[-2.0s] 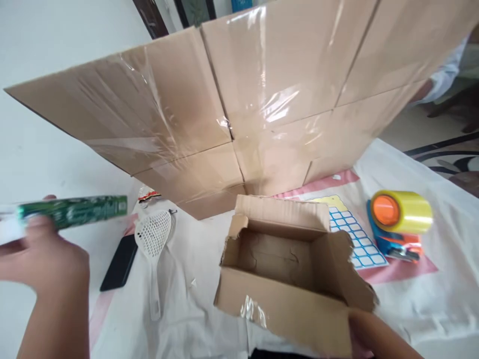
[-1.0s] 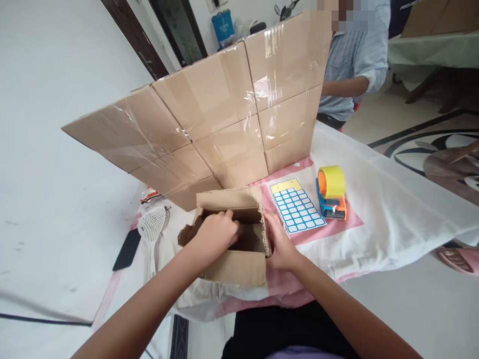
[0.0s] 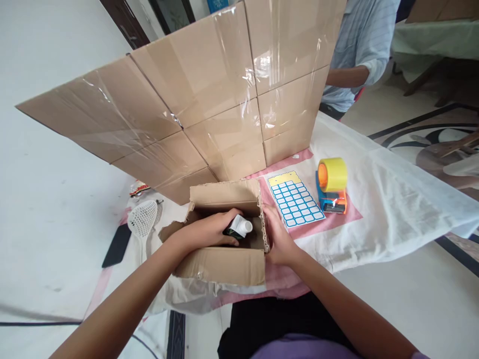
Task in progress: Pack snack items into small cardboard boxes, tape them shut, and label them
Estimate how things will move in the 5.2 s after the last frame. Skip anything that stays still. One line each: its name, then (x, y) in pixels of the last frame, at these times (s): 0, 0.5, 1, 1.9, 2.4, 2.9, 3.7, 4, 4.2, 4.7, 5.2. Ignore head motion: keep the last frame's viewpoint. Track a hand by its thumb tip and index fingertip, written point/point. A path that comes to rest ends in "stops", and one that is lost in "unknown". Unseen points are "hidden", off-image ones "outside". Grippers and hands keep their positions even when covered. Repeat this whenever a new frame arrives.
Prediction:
small cardboard box: (225, 237) (225, 239) (227, 238) (230, 229) (235, 226) stops
orange and blue tape dispenser with yellow tape: (332, 185) (332, 185) (332, 185) (332, 185) (332, 185) (332, 185) (311, 226) (308, 228) (310, 223) (323, 212) (325, 218)
left hand: (237, 244)/(244, 219) (235, 246)/(242, 225) (239, 238)/(239, 224) (195, 236)/(187, 226) (222, 244)/(215, 227) (221, 245)/(216, 234) (311, 265)/(306, 245) (308, 257)/(314, 265) (312, 262)/(318, 271) (323, 269)/(324, 267) (319, 269)/(321, 273)
right hand: (252, 255)/(259, 206) (252, 256)/(259, 206) (254, 254)/(261, 208) (265, 230)/(254, 209) (265, 213)/(253, 211) (339, 178)/(360, 163) (327, 216)/(303, 218) (332, 221)/(301, 233) (331, 217)/(320, 237) (360, 203)/(345, 228) (364, 202)/(350, 227)

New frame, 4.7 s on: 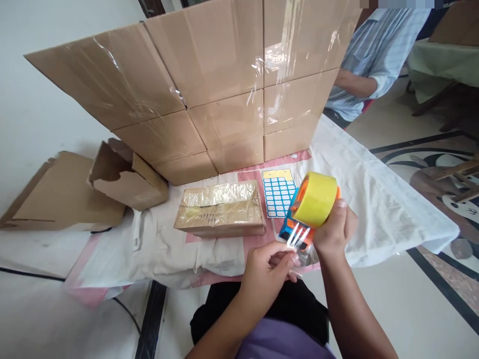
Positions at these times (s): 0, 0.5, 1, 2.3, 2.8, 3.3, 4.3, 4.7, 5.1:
orange and blue tape dispenser with yellow tape: (310, 210) (311, 216) (307, 217) (306, 231) (307, 235) (309, 237) (307, 237) (309, 238) (312, 240)
left hand: (296, 255)/(299, 255) (293, 256)/(295, 260) (289, 259)/(290, 265) (300, 266)/(286, 266) (301, 263)/(285, 266) (303, 266)/(287, 268) (291, 255)/(281, 271) (297, 261)/(283, 270) (305, 264)/(288, 269)

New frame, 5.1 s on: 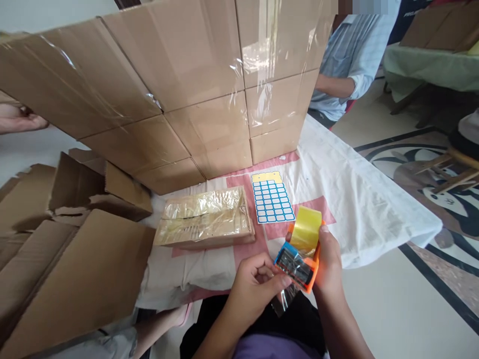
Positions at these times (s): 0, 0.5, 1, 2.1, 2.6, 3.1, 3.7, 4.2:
orange and blue tape dispenser with yellow tape: (302, 247) (326, 185) (321, 179) stops
sheet of blue-bordered labels: (272, 196) (272, 196) (272, 196) (272, 196) (272, 196) (272, 196) (272, 195) (306, 258)
strip of clear tape: hidden (251, 274) (238, 270) (215, 214) (224, 209) hidden hidden hidden
left hand: (295, 277)/(279, 282) (247, 258)/(247, 265) (232, 261)/(232, 268) (211, 252)/(210, 234) (232, 240)/(229, 221) (233, 241)/(227, 223) (231, 245)/(224, 224) (312, 242)/(292, 212)
right hand: (321, 223)/(299, 229) (318, 184)/(322, 169) (311, 192)/(312, 183) (226, 201)/(231, 205) (229, 200)/(232, 206) (268, 178)/(281, 166) (279, 180)/(279, 177) (313, 228)/(310, 247)

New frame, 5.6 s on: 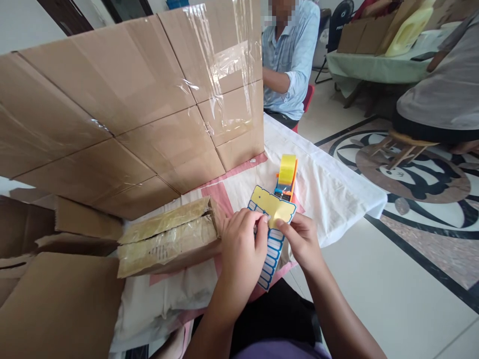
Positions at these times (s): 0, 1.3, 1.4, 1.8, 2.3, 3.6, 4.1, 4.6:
sheet of blue-bordered labels: (271, 231) (251, 186) stops
small white label sticker: hidden (251, 250) (251, 252) (252, 262) (253, 245) (226, 212) (223, 218) hidden
left hand: (263, 218)/(265, 224) (247, 262)/(255, 256) (246, 265)/(254, 256) (247, 257)/(251, 267) (245, 261)/(249, 258) (176, 278)/(173, 272) (126, 273)/(119, 260) (130, 268)/(121, 258)
right hand: (275, 219)/(267, 219) (253, 251)/(258, 263) (254, 254)/(258, 264) (256, 271)/(260, 276) (257, 244)/(258, 250) (229, 211)/(232, 215) (225, 218)/(230, 221) (226, 215)/(228, 216)

